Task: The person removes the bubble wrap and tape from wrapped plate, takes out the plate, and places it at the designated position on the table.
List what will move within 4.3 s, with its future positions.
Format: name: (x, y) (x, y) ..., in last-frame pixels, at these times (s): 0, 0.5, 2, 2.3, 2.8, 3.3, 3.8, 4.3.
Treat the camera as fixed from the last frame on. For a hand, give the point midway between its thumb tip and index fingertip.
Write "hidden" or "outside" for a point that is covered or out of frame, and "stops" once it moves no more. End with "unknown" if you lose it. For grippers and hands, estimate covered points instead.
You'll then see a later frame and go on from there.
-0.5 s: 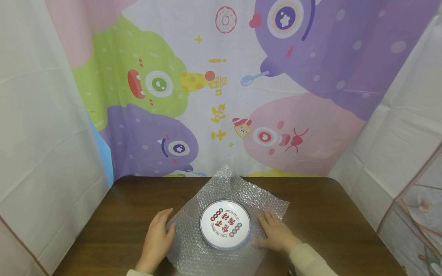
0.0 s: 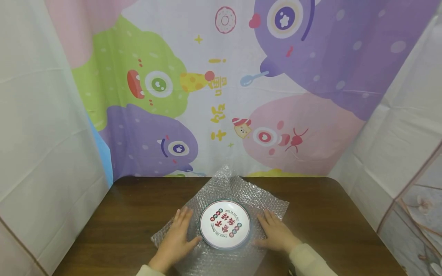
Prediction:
white plate with red lettering: (225, 225) (225, 225) (225, 225) (225, 225) (225, 225) (225, 224) (227, 221) (243, 212)
left hand: (195, 219) (199, 230) (197, 234) (197, 234) unknown
right hand: (252, 224) (252, 224) (249, 212) (246, 211) (245, 216) (245, 214) (247, 210) (263, 204)

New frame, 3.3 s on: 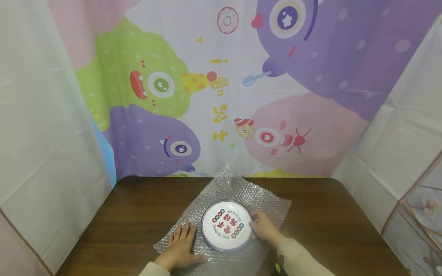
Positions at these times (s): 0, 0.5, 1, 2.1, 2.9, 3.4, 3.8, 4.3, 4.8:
white plate with red lettering: (227, 225) (230, 222) (245, 213) (297, 216) (313, 227) (315, 230) stops
right hand: (247, 215) (250, 210) (266, 204) (316, 209) (330, 219) (331, 222) stops

